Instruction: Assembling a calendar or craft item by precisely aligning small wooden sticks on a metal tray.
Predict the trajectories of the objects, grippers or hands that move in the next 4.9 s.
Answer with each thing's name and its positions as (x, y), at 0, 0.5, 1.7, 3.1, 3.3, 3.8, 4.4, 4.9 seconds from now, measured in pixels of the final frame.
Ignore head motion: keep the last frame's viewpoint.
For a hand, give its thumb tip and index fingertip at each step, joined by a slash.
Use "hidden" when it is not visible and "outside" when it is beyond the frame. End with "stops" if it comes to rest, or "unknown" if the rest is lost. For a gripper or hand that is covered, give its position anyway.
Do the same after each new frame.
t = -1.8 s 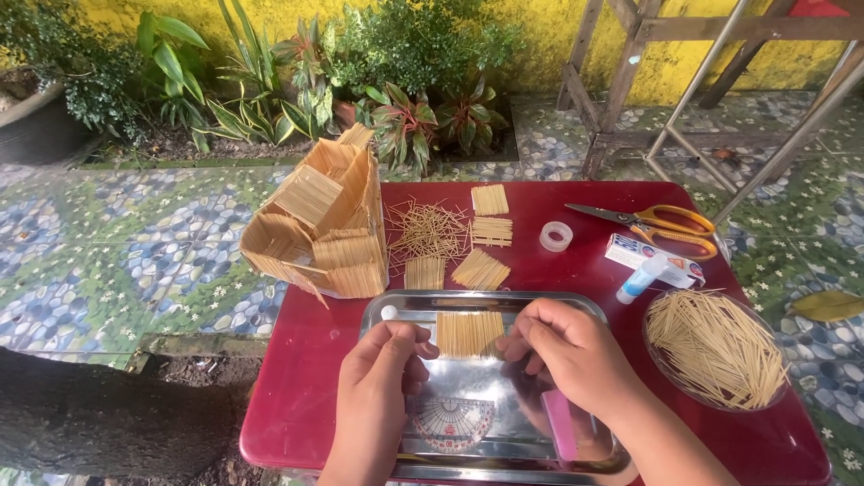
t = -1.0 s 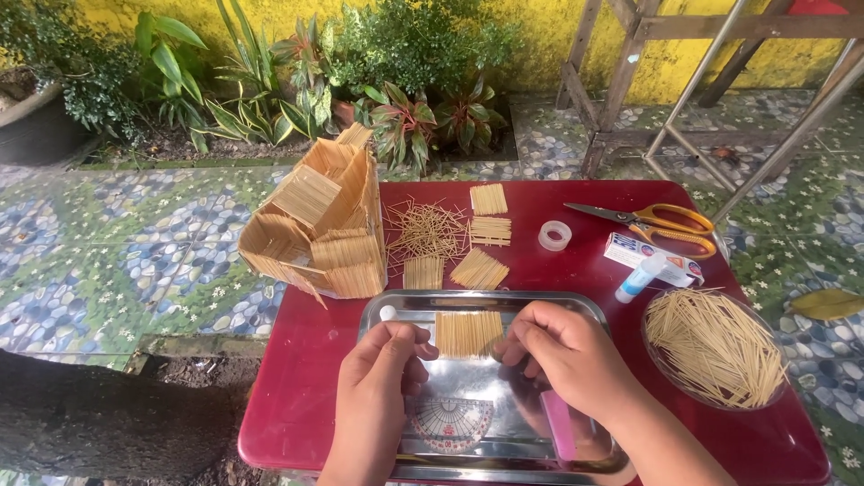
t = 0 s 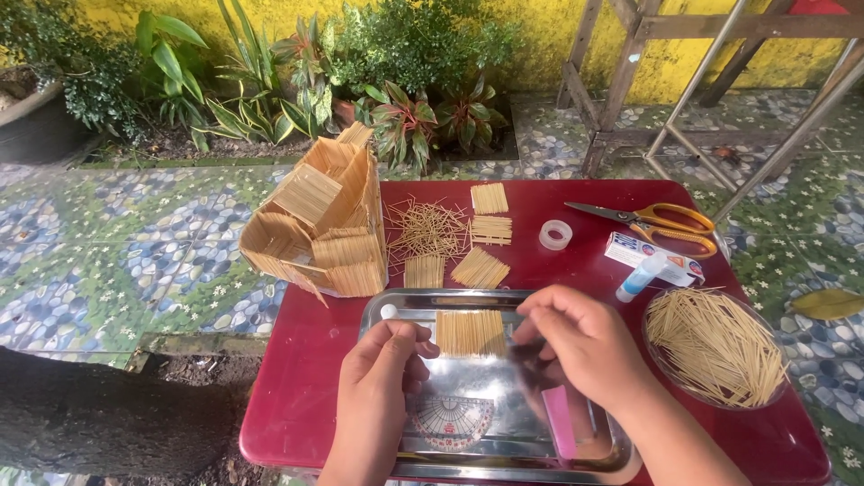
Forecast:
left hand: (405, 331)/(428, 346) (406, 331)/(431, 345) (411, 332)/(432, 345) (508, 316)/(498, 328) (507, 314)/(498, 329) (503, 328)/(503, 328) (511, 328)/(506, 331) (510, 318)/(500, 328)
right hand: (536, 314)/(518, 322) (526, 324)/(516, 321) (531, 327)/(520, 334) (568, 291)/(551, 284) (565, 291)/(548, 283) (560, 290)/(544, 282) stops

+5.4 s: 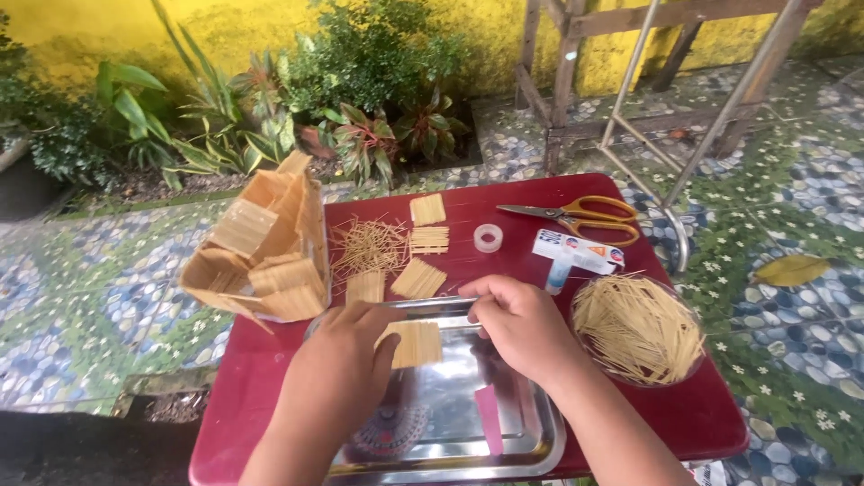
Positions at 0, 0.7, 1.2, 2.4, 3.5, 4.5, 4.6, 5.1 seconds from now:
flat panel of aligned wooden sticks: (412, 343) (413, 339) (411, 340) (414, 338) (426, 357) (426, 357) (426, 357) (415, 361)
left hand: (393, 340)/(393, 321) (435, 384)/(422, 349) (440, 394)/(429, 361) (425, 379)/(413, 361) (430, 319)/(435, 335) (437, 334)/(446, 340) (435, 330)/(445, 340) (400, 332)/(428, 339)
right hand: (482, 302)/(457, 298) (466, 346)/(442, 311) (461, 352)/(430, 322) (467, 349)/(441, 338) (483, 321)/(472, 318) (483, 327)/(470, 315) (481, 328)/(467, 314) (478, 333)/(465, 307)

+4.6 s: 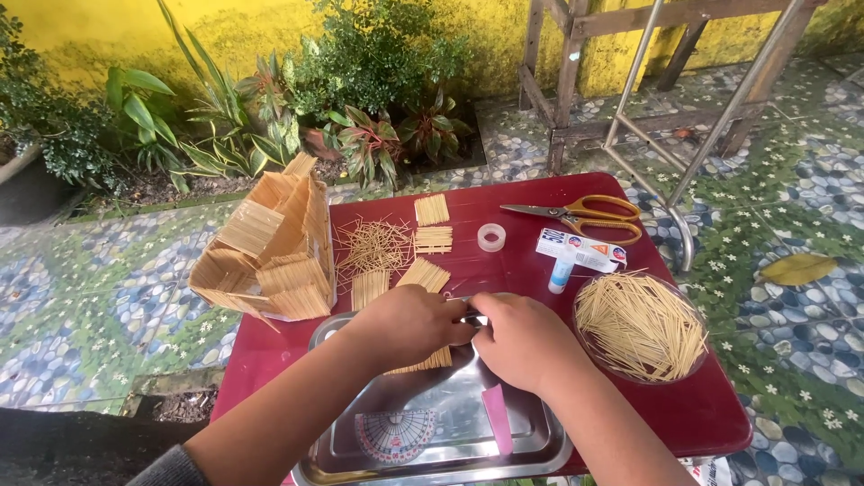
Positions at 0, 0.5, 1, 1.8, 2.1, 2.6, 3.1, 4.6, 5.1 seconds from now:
flat panel of aligned wooden sticks: (431, 358) (420, 359) (414, 360) (402, 359) (396, 352) (404, 354) (405, 356) (413, 355) (413, 355)
left hand: (440, 329)/(451, 339) (406, 331)/(433, 338) (399, 336)/(430, 338) (391, 333)/(419, 335) (387, 321)/(403, 326) (412, 333)/(418, 331) (406, 331)/(414, 329) (421, 332)/(421, 328) (428, 335)/(425, 326)
right hand: (486, 326)/(472, 312) (483, 331)/(470, 306) (475, 337)/(465, 314) (472, 346)/(457, 322) (467, 341)/(451, 321) (444, 338)/(424, 315) (447, 331)/(431, 312) (465, 323)/(463, 308) (439, 318)/(424, 325)

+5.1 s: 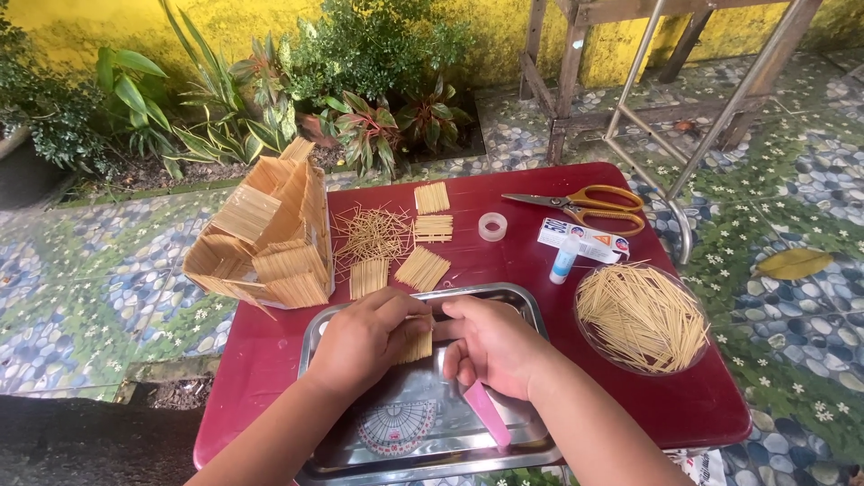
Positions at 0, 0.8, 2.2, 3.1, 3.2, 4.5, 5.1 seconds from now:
flat panel of aligned wooden sticks: (412, 343) (414, 344) (414, 331) (436, 326) (439, 327) (443, 333) (442, 335)
left hand: (427, 323)/(424, 313) (426, 324)/(424, 316) (355, 321)/(365, 302) (450, 339)/(443, 312) (453, 340)/(445, 314) (454, 342)/(444, 330) (458, 343)/(446, 327)
right hand: (439, 305)/(424, 313) (455, 303)/(447, 297) (477, 310)/(472, 291) (487, 311)/(476, 294) (485, 311)/(475, 293) (473, 310)/(482, 299) (463, 315)/(473, 303)

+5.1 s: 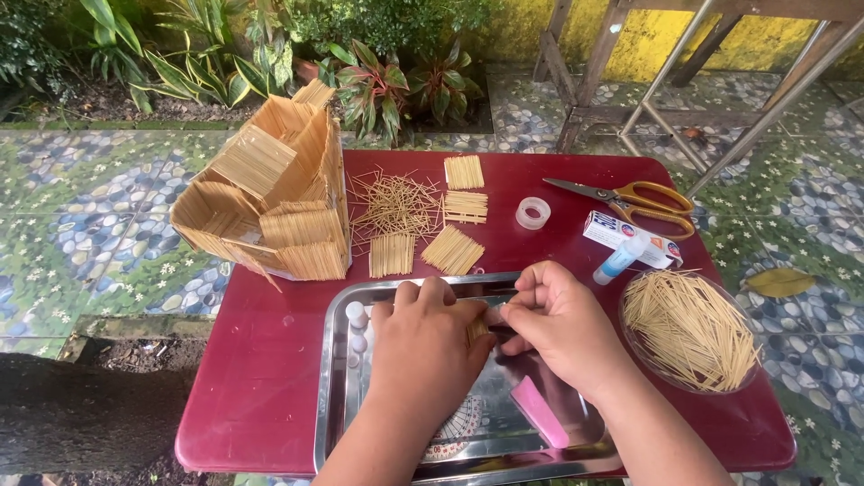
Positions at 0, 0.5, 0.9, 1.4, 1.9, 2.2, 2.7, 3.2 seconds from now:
right hand: (502, 309)/(515, 296) (502, 310)/(509, 296) (499, 310)/(505, 297) (508, 302)/(501, 292) (506, 302)/(499, 295) (505, 302)/(498, 294) (499, 307)/(489, 298) (496, 311)/(484, 300)

